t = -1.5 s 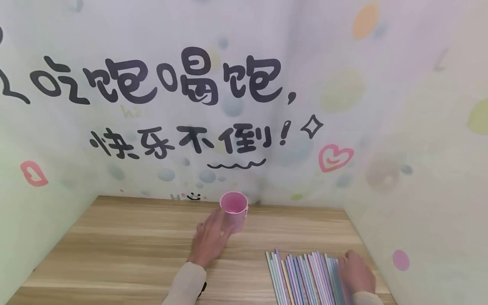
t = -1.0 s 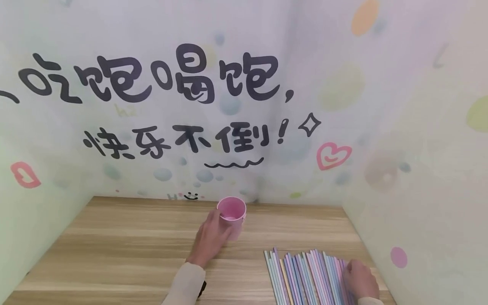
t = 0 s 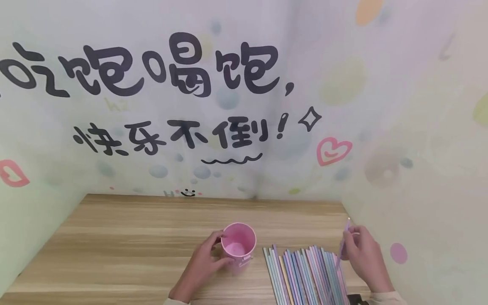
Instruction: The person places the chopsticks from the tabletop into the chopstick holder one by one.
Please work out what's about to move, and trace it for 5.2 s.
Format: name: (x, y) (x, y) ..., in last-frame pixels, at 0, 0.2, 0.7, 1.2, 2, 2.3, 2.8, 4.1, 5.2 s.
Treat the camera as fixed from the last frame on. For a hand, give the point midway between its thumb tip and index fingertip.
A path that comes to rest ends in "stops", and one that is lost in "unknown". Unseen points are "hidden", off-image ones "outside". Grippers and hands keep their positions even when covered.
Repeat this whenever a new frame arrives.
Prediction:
purple chopstick: (341, 252) (337, 226) (289, 210) (255, 227) (250, 228) stops
purple chopstick: (342, 280) (342, 280) (342, 280) (342, 280) (342, 280) (342, 280) hidden (346, 282) (304, 206)
right hand: (343, 230) (338, 217) (303, 192) (260, 209) (252, 211) (253, 211) (305, 232) (344, 272) (308, 197)

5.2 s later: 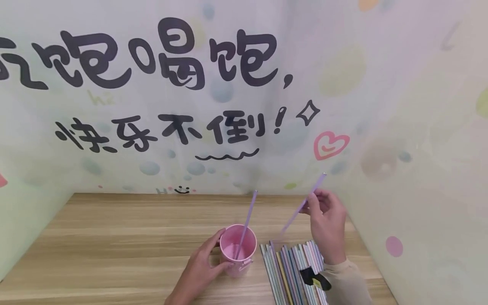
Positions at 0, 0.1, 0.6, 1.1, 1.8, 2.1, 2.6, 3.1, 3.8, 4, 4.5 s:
purple chopstick: (303, 204) (292, 206) (260, 219) (250, 226) stops
right hand: (307, 194) (301, 192) (268, 201) (253, 214) (252, 212) (258, 214) (292, 229) (327, 248) (336, 265) stops

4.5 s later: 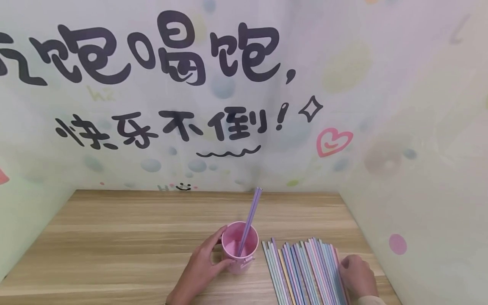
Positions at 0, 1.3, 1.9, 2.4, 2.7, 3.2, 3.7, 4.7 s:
peach chopstick: (342, 274) (319, 236) (303, 196) (276, 202) (257, 217) (253, 222) stops
right hand: (340, 266) (330, 212) (310, 186) (281, 193) (269, 198) (255, 207) (255, 209) (329, 242)

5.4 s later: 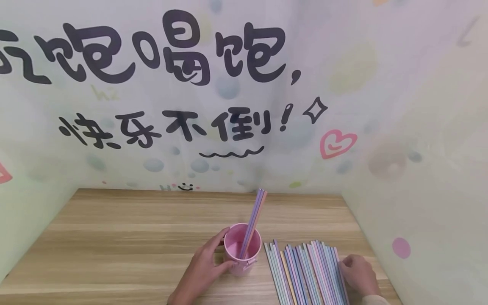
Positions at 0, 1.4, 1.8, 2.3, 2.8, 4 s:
light pink chopstick: (341, 275) (322, 257) (306, 213) (275, 212) (259, 224) (256, 224)
right hand: (339, 264) (325, 226) (318, 194) (288, 193) (263, 211) (308, 235)

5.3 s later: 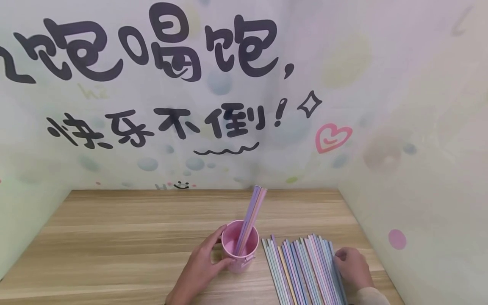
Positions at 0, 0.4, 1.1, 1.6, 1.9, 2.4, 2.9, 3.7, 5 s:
light blue chopstick: (338, 272) (339, 272) (327, 248) (313, 213) (302, 203) (268, 213) (255, 221) stops
right hand: (334, 256) (335, 258) (334, 223) (328, 195) (318, 186) (279, 194) (260, 207) (275, 212) (329, 253)

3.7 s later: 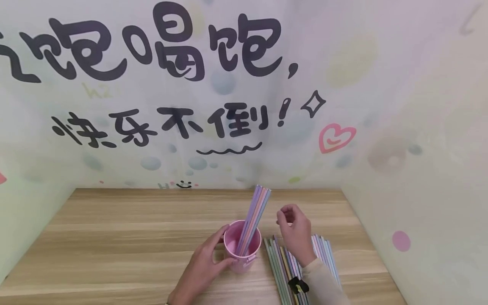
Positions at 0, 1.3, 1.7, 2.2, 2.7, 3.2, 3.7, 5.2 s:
light blue chopstick: (334, 264) (334, 264) (337, 272) (338, 267) (319, 238) (307, 210) (287, 208) (259, 224)
right hand: (278, 212) (332, 254) (333, 258) (335, 248) (327, 213) (322, 192) (303, 188) (281, 216)

